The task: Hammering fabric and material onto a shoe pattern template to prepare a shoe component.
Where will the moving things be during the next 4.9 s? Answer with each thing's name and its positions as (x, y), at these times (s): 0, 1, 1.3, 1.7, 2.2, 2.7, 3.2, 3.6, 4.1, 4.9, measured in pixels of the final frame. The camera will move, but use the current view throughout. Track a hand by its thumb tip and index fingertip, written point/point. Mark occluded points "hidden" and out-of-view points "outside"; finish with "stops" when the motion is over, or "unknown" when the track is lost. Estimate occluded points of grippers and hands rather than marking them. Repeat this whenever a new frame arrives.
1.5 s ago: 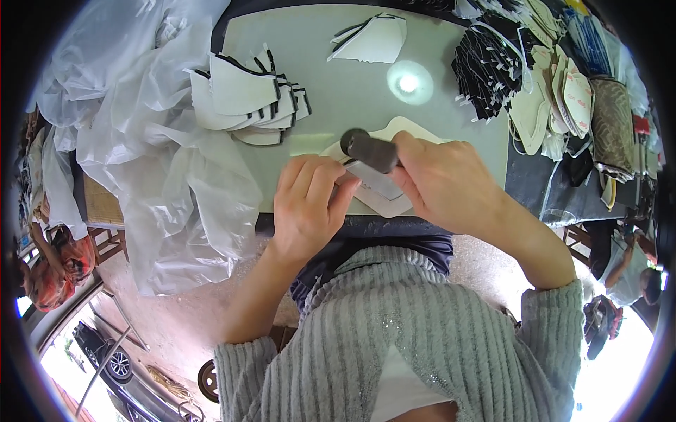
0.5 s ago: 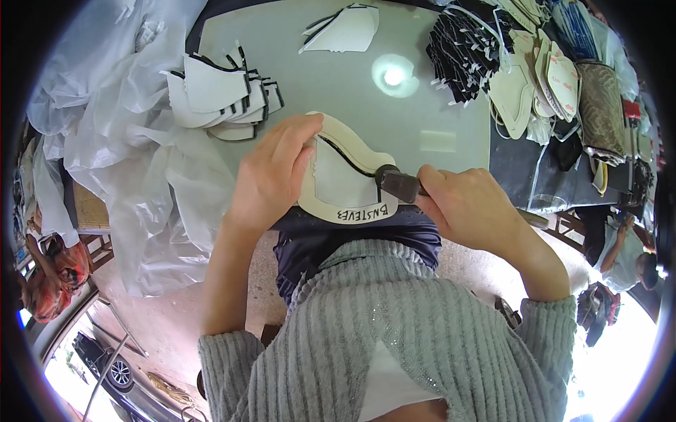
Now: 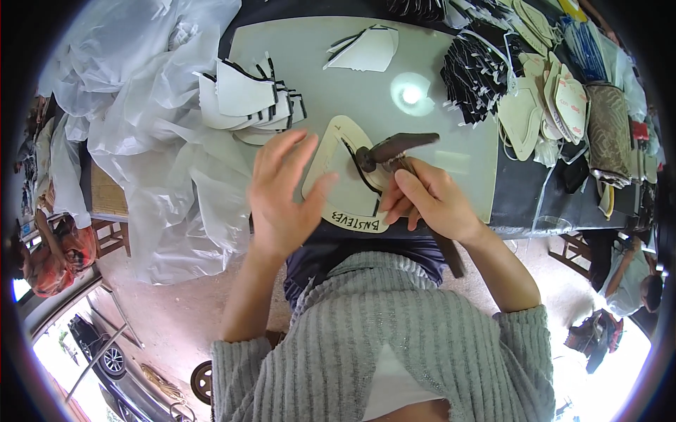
hammer with wooden handle: (401, 167) (438, 136) (443, 135) (458, 121) (430, 157) (428, 157) (403, 153) (403, 154) (427, 174) (426, 180)
cream shoe pattern template: (346, 179) (365, 171) (365, 171) (365, 171) (362, 170) (365, 170) (363, 169) (363, 169) (362, 184) (370, 188)
white fabric piece with black trim: (368, 51) (369, 45) (361, 43) (384, 128) (357, 169) (358, 168) (361, 168) (362, 170) (367, 186) (380, 194)
left hand: (325, 173)/(319, 141) (379, 55)/(356, 25) (369, 64)/(362, 36) (378, 152)/(356, 107) (367, 183)/(362, 169) (360, 180)/(354, 169) (347, 172)/(323, 173) (350, 171)/(324, 175) (356, 190)/(334, 208) (369, 188)/(375, 177)
right hand: (398, 169)/(393, 188) (441, 135)/(420, 155) (453, 132)/(423, 149) (415, 141)/(428, 121) (418, 168)/(418, 174) (416, 172)/(419, 176) (394, 189)/(414, 169) (395, 190)/(415, 169) (420, 194)/(440, 188) (423, 194)/(446, 192)

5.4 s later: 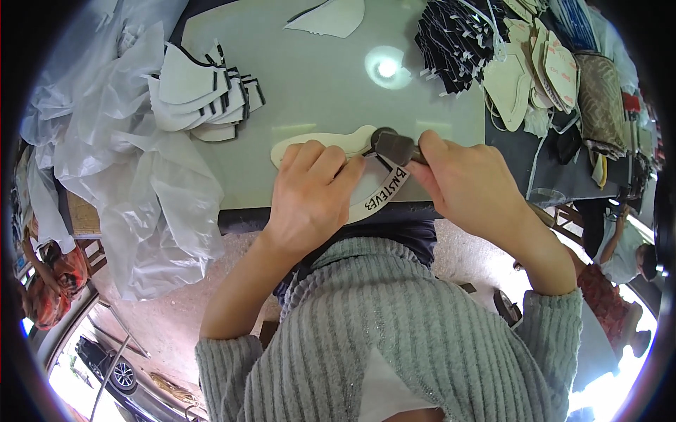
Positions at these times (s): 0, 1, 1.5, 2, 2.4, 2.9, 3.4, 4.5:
hammer with wooden handle: (407, 152) (399, 157) (399, 159) (401, 134) (404, 131) (393, 149) (380, 157) (378, 151)
cream shoe pattern template: (351, 171) (349, 172) (348, 175) (359, 162) (366, 155) (368, 157) (365, 160) (361, 154)
white fabric piece with black trim: (364, 177) (362, 178) (352, 182) (365, 164) (371, 162) (368, 169) (364, 175) (360, 169)
left hand: (346, 178)/(358, 161) (334, 183)/(351, 165) (320, 178)/(340, 161) (340, 169)/(348, 155) (342, 170)/(348, 152) (334, 167)/(341, 151) (334, 172)/(339, 155) (329, 180)/(326, 163)
right hand: (407, 167)/(436, 162) (400, 172)/(428, 163) (396, 173)/(426, 165) (397, 161)/(425, 155) (402, 152)/(430, 145) (393, 164)/(421, 157) (384, 169)/(415, 162) (378, 168)/(407, 163)

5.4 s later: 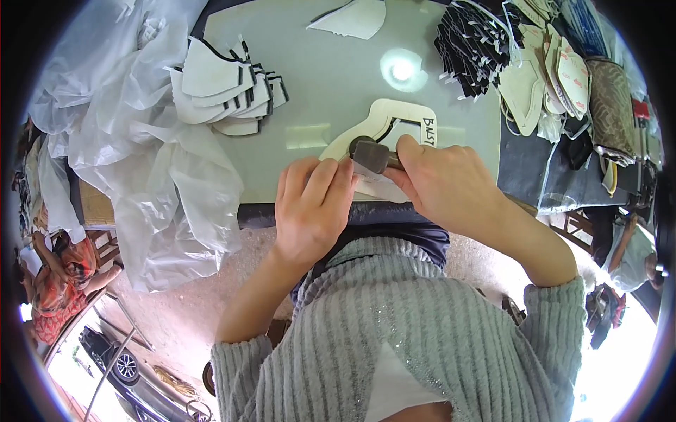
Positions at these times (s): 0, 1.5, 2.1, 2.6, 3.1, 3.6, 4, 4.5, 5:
hammer with wooden handle: (382, 158) (373, 157) (460, 133) (439, 163) (437, 144) (429, 131) (430, 130) (424, 129) (462, 105)
cream shoe pattern template: (378, 154) (378, 157) (376, 178) (370, 180) (371, 162) (366, 152) (366, 149) (356, 139) (395, 165)
white fabric piece with black trim: (376, 176) (372, 175) (377, 183) (374, 184) (374, 168) (370, 158) (369, 153) (368, 169) (206, 67)
left hand: (348, 181)/(346, 162) (348, 183)/(336, 175) (326, 164)/(332, 139) (320, 155)/(324, 139) (339, 186)/(330, 189) (346, 145)/(338, 121) (346, 145)/(338, 122) (348, 150)/(341, 145) (288, 34)/(256, 7)
right hand: (387, 173)/(417, 166) (383, 174)/(404, 155) (448, 148)/(464, 139) (437, 182)/(450, 174) (429, 147)/(424, 165) (425, 133)/(420, 160) (424, 134)/(418, 157) (420, 135)/(415, 155) (455, 110)/(454, 132)

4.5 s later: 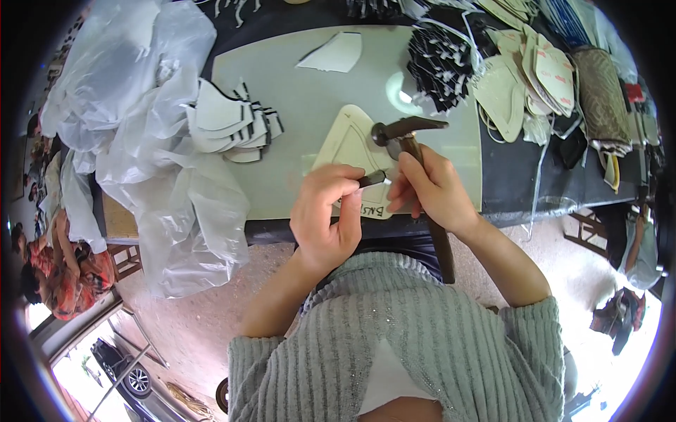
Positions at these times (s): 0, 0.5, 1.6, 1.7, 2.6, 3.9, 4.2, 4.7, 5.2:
hammer with wooden handle: (410, 147) (446, 122) (445, 122) (444, 123) (444, 139) (427, 142) (425, 144) (415, 147) (416, 148)
cream shoe pattern template: (353, 160) (390, 182) (390, 182) (390, 182) (387, 191) (374, 182) (377, 183) (375, 182) (374, 188)
white fabric piece with black trim: (359, 186) (221, 101) stops
white fabric piece with black trim: (336, 55) (336, 55) (381, 72) (392, 123) (374, 160) (374, 181) (377, 180) (375, 183) (375, 189)
left hand: (338, 169)/(331, 164) (285, 72)/(257, 50) (367, 86)/(369, 50) (371, 137)/(385, 98) (366, 168)/(362, 169) (373, 194)/(370, 190) (376, 194)/(369, 194) (362, 186)/(338, 197) (364, 194)/(344, 204)
right hand: (405, 152)/(404, 172) (439, 126)/(441, 148) (434, 130)/(433, 143) (423, 143)/(426, 136) (427, 152)/(431, 157) (419, 159)/(432, 158) (408, 172)/(428, 158) (400, 185)/(425, 159) (402, 185)/(423, 156)

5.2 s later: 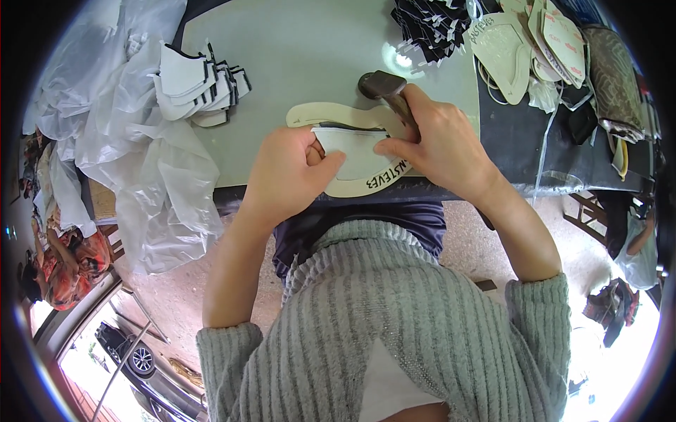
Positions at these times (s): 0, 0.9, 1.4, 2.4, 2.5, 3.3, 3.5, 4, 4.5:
hammer with wooden handle: (398, 104) (408, 99) (405, 104) (400, 93) (400, 94) (376, 91) (375, 91) (364, 93) (355, 91)
left hand: (339, 157)/(315, 168) (348, 135)/(342, 121) (307, 130)/(302, 125) (356, 135)/(344, 147) (349, 137)/(339, 147) (345, 132)/(331, 140) (342, 126)/(330, 134) (336, 121)/(322, 131) (329, 119)/(315, 128)
right hand: (382, 146)/(406, 114) (392, 117)/(392, 111) (385, 136)/(399, 113) (385, 129)/(408, 109) (385, 129)/(408, 109) (368, 128)/(395, 106) (367, 130)/(391, 106) (360, 128)/(383, 105) (350, 125)/(375, 102)

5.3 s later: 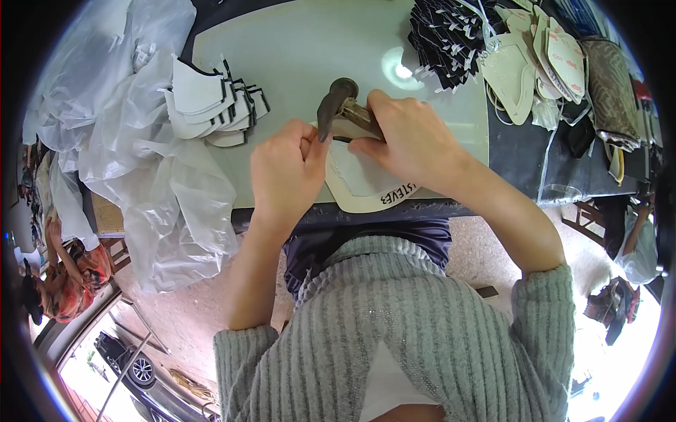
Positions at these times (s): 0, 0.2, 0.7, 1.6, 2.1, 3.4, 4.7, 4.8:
hammer with wooden handle: (356, 114) (345, 113) (349, 111) (429, 155) (441, 148) (430, 152) (423, 147) (428, 138)
cream shoe pattern template: (361, 167) (360, 166) (360, 166) (369, 171) (372, 172) stops
white fabric piece with black trim: (357, 171) (357, 173) (357, 168) (378, 173) (381, 173) (388, 172) stops
left hand: (325, 136)/(313, 147) (325, 135)/(308, 150) (321, 159)/(300, 138) (358, 164)/(356, 146) (360, 167)/(361, 154) (373, 163)/(376, 152) (368, 184)/(374, 160) (368, 185)/(374, 162)
right hand: (356, 145)/(383, 122) (347, 143)/(373, 121) (347, 138)/(372, 117) (424, 172)/(448, 170) (430, 169)/(451, 163) (427, 171)/(452, 165) (426, 163)/(451, 158) (424, 161)/(451, 156)

